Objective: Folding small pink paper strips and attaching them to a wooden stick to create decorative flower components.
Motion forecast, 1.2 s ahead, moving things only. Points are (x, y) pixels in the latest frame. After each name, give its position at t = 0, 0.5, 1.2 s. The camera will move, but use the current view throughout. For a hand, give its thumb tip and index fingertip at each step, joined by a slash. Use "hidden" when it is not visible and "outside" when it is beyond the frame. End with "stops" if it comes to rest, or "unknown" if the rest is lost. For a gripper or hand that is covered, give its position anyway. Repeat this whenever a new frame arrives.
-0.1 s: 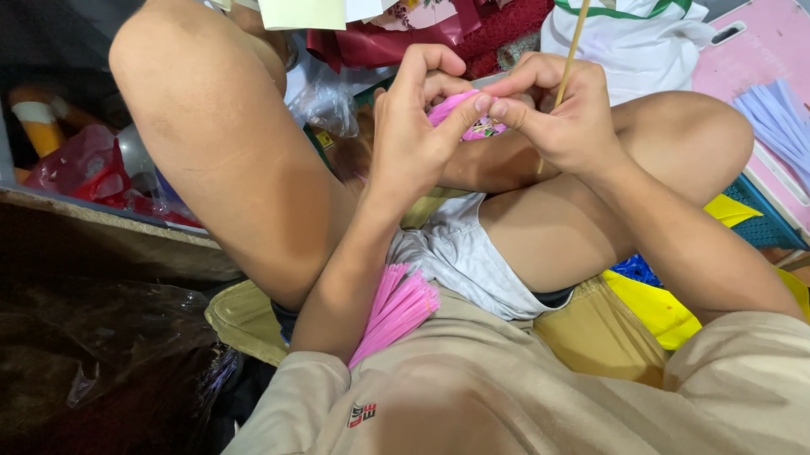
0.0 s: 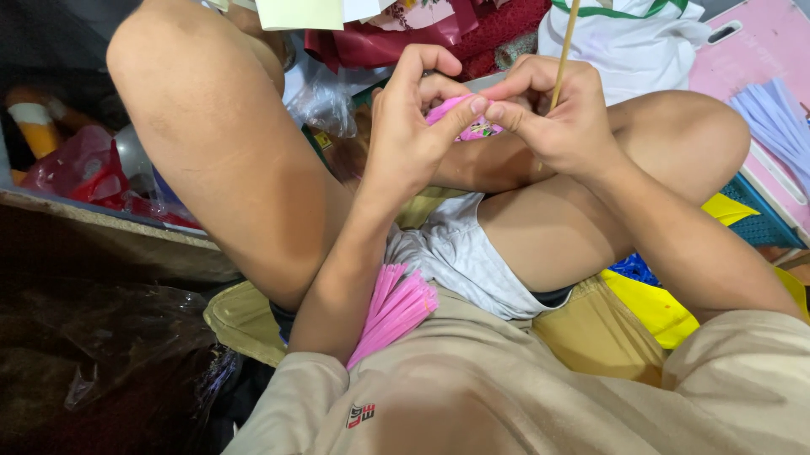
folded pink paper petal: (451, 107) (461, 79) (465, 73)
thin wooden stick: (559, 78) (571, 70) (526, 61)
left hand: (488, 100)/(457, 75) (474, 80)/(450, 54) (437, 63)/(447, 72)
right hand: (484, 107)/(490, 101) (510, 57)/(493, 57) (476, 73)/(470, 69)

